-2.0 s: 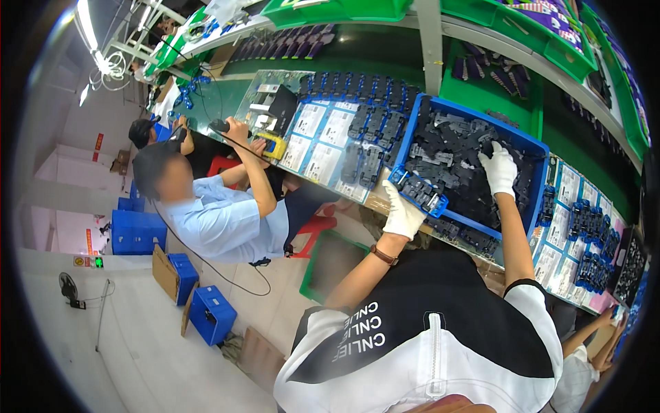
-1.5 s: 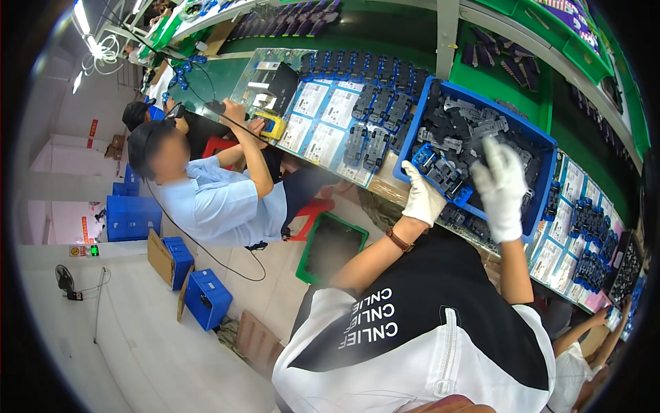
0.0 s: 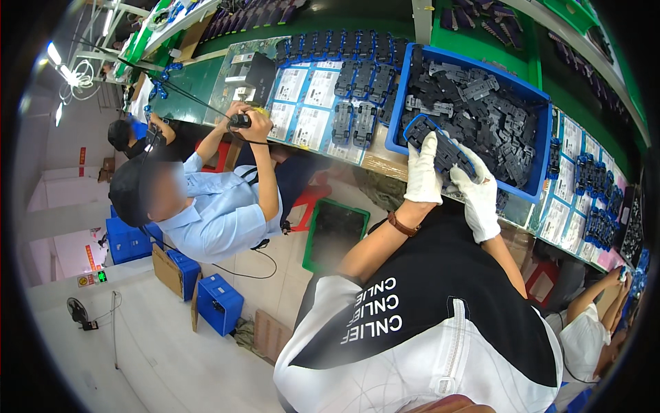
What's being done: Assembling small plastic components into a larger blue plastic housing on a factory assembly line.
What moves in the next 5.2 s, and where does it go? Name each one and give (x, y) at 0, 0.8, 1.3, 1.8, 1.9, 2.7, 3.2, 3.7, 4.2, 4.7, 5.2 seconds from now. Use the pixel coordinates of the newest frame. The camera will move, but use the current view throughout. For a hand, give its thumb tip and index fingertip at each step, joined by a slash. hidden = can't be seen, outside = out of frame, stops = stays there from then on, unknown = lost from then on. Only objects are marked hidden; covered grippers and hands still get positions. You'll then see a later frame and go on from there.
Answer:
blue toy car body: (439, 145) (356, 130) (313, 123) (318, 134) hidden hidden hidden hidden hidden hidden hidden
dark grey plastic chassis plate: (436, 148) (355, 132) (313, 123) (318, 134) hidden hidden hidden hidden hidden hidden hidden
blue toy car body: hidden hidden hidden (576, 223) (577, 224) (477, 144) (447, 151) (481, 157) (473, 152) (467, 144) (464, 145)
dark grey plastic chassis plate: hidden hidden hidden hidden hidden hidden (519, 126) (517, 158) (508, 136) (468, 144) (461, 149)
left hand: (431, 135)/(429, 127) (355, 125)/(346, 128) (323, 133)/(315, 124) (314, 135)/(307, 132) (319, 133)/(313, 129) (462, 136)/(469, 127) (424, 136)/(441, 131) (457, 133)/(479, 131) (433, 129)/(469, 126) (460, 136)/(466, 125) (459, 138)/(456, 123)
right hand: (454, 170)/(459, 146) (449, 160)/(451, 143) (514, 191)/(513, 185) (572, 195)/(565, 207) (573, 191)/(567, 202) (507, 156)/(502, 166) (524, 115)/(525, 117) (514, 153)/(519, 142) (510, 159)/(520, 139) (473, 166)/(482, 142) (475, 169)/(479, 148)

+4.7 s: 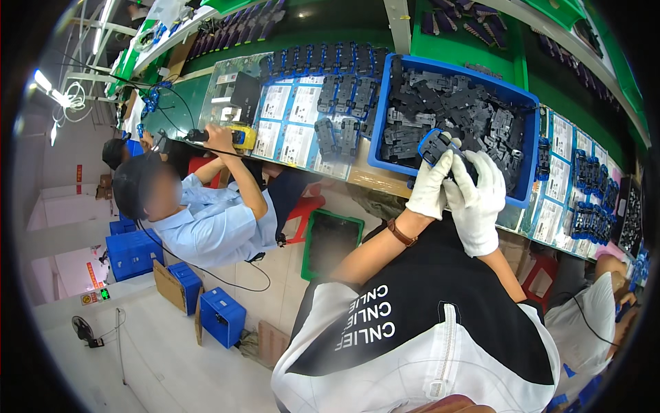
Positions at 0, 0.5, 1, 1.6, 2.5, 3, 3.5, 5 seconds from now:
blue toy car body: (445, 159) (442, 160) (418, 150) (402, 144) (411, 157) (412, 161) (414, 168) (314, 148)
dark grey plastic chassis plate: (447, 159) (440, 163) (416, 153) (401, 149) (408, 163) (408, 170) (410, 183) (314, 148)
left hand: (439, 151)/(446, 137) (438, 153)/(435, 136) (416, 144)/(413, 128) (409, 144)/(406, 131) (415, 160)/(409, 139) (409, 163)/(407, 143) (419, 177)/(407, 148) (311, 155)/(306, 142)
right hand: (453, 180)/(460, 157) (454, 184)/(460, 161) (444, 169)/(443, 150) (429, 162)/(430, 146) (440, 180)/(441, 165) (444, 190)/(448, 164) (445, 190)/(445, 173) (478, 157)/(478, 145)

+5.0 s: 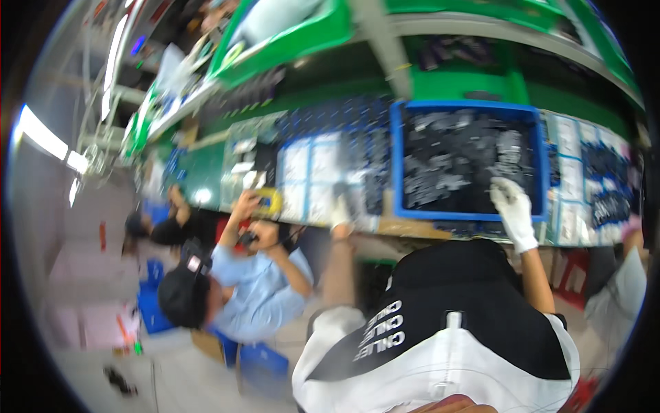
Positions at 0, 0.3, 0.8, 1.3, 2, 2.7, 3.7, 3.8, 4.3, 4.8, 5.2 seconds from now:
blue toy car body: (341, 198) (344, 193) (351, 188) (355, 195) stops
dark grey plastic chassis plate: (341, 198) (344, 193) (351, 188) (355, 195) stops
blue toy car body: hidden (600, 223) (593, 233) (533, 194) (481, 219) (495, 226) (481, 224) (477, 219) (483, 215) (512, 218) (514, 221)
dark grey plastic chassis plate: hidden hidden hidden hidden (518, 148) (497, 182) (508, 196) (498, 195) (477, 207) (471, 206) (470, 214)
left hand: (339, 206)/(333, 193) (340, 190)/(340, 188) (349, 178)/(340, 179) (485, 190)/(493, 179) (448, 201)/(463, 190) (464, 200)/(480, 182) (438, 198)/(471, 186) (433, 197)/(467, 183) (443, 204)/(474, 184) (455, 195)/(465, 188) (472, 198)/(469, 183)
right hand: (496, 194)/(495, 182) (553, 215)/(553, 211) (586, 248)/(585, 251) (530, 217)/(527, 224) (525, 154)/(524, 145) (508, 189)/(504, 162) (511, 204)/(515, 183) (504, 218)/(511, 194) (479, 226)/(484, 204) (482, 226)/(492, 212) (492, 233)/(490, 212)

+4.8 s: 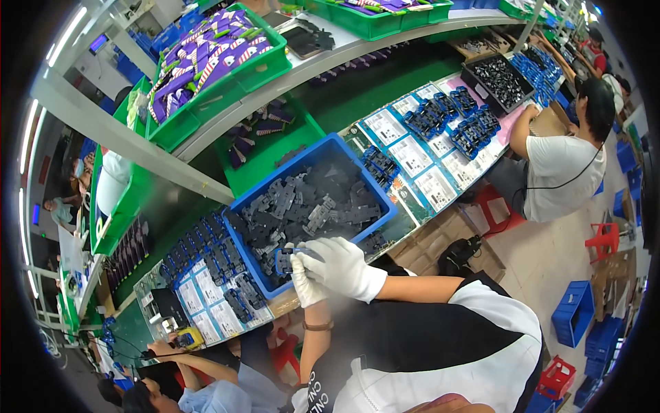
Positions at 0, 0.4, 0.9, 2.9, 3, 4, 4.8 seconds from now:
blue toy car body: hidden hidden hidden (458, 151) (459, 151) (283, 257) (296, 241)
left hand: (286, 260)/(294, 246) (291, 256)/(285, 245) (286, 258)/(279, 247) (219, 278)/(217, 279) (220, 274)/(219, 275) (253, 272)/(270, 249) (257, 241)/(286, 221)
right hand: (313, 269)/(305, 256) (326, 267)/(318, 251) (320, 267)/(314, 248) (470, 158)/(475, 158) (469, 159)/(475, 158) (330, 231)/(331, 228) (336, 172)/(332, 167)

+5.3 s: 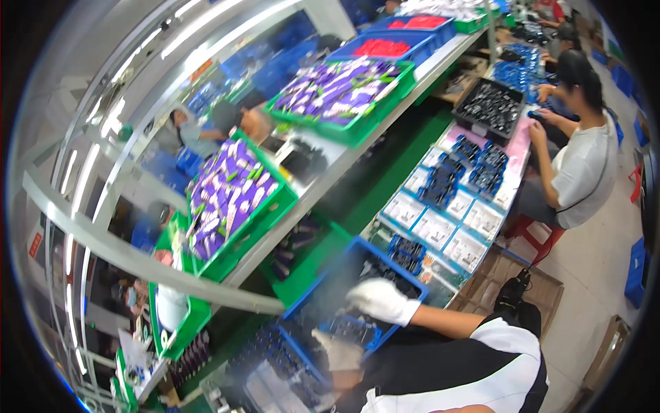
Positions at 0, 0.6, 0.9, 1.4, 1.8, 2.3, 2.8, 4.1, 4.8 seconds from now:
blue toy car body: (349, 330) (338, 328) (332, 324) (331, 321) (333, 319) (338, 319) (273, 381) (269, 367) (269, 367)
dark grey plastic chassis plate: hidden (352, 307) (343, 306) (322, 324) (334, 322) (338, 321) (272, 380) (269, 367) (269, 367)
blue toy car with black chassis: hidden hidden hidden hidden hidden hidden (413, 255) (434, 242) (341, 312)
left hand: (313, 329)/(343, 309) (300, 329)/(335, 301) (303, 329)/(332, 299) (328, 326)/(336, 305) (330, 316)/(323, 306) (338, 318)/(332, 310) (273, 377)/(266, 381) (290, 341)/(288, 338) (323, 324)/(307, 311)
right hand: (361, 302)/(358, 297) (371, 313)/(350, 299) (360, 313)/(347, 295) (345, 327)/(329, 316) (356, 326)/(354, 303) (362, 325)/(357, 308) (403, 282)/(401, 273) (442, 239)/(438, 239) (353, 297)/(341, 314)

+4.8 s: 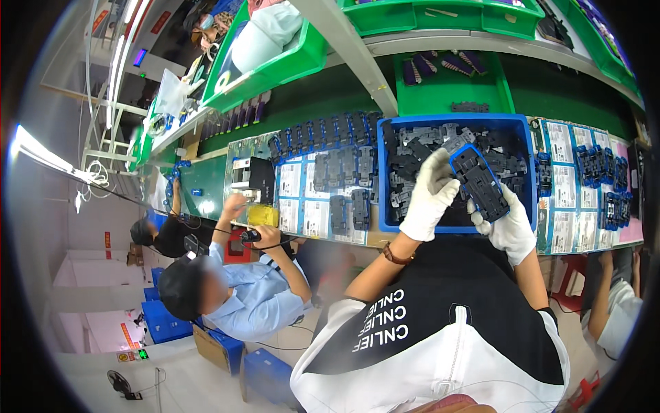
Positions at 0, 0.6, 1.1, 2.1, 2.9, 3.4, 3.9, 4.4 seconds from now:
blue toy car with black chassis: (478, 183) (456, 208) (315, 175) stops
blue toy car body: hidden hidden hidden hidden (513, 163) (404, 230) (423, 233) (452, 243)
dark grey plastic chassis plate: hidden hidden hidden hidden hidden hidden (495, 173) (487, 214)
left hand: (461, 183)/(444, 149) (431, 199)/(433, 188) (307, 184)/(310, 186) (303, 237)/(309, 229) (391, 236)/(413, 216) (365, 234)/(398, 213) (381, 229)/(421, 207) (412, 233)/(453, 209)
right hand: (505, 181)/(476, 185) (489, 181)/(461, 200) (501, 184)/(492, 183) (591, 182)/(584, 186) (536, 188)/(536, 200) (479, 188)/(474, 168) (493, 172)/(492, 167) (495, 197)/(495, 196)

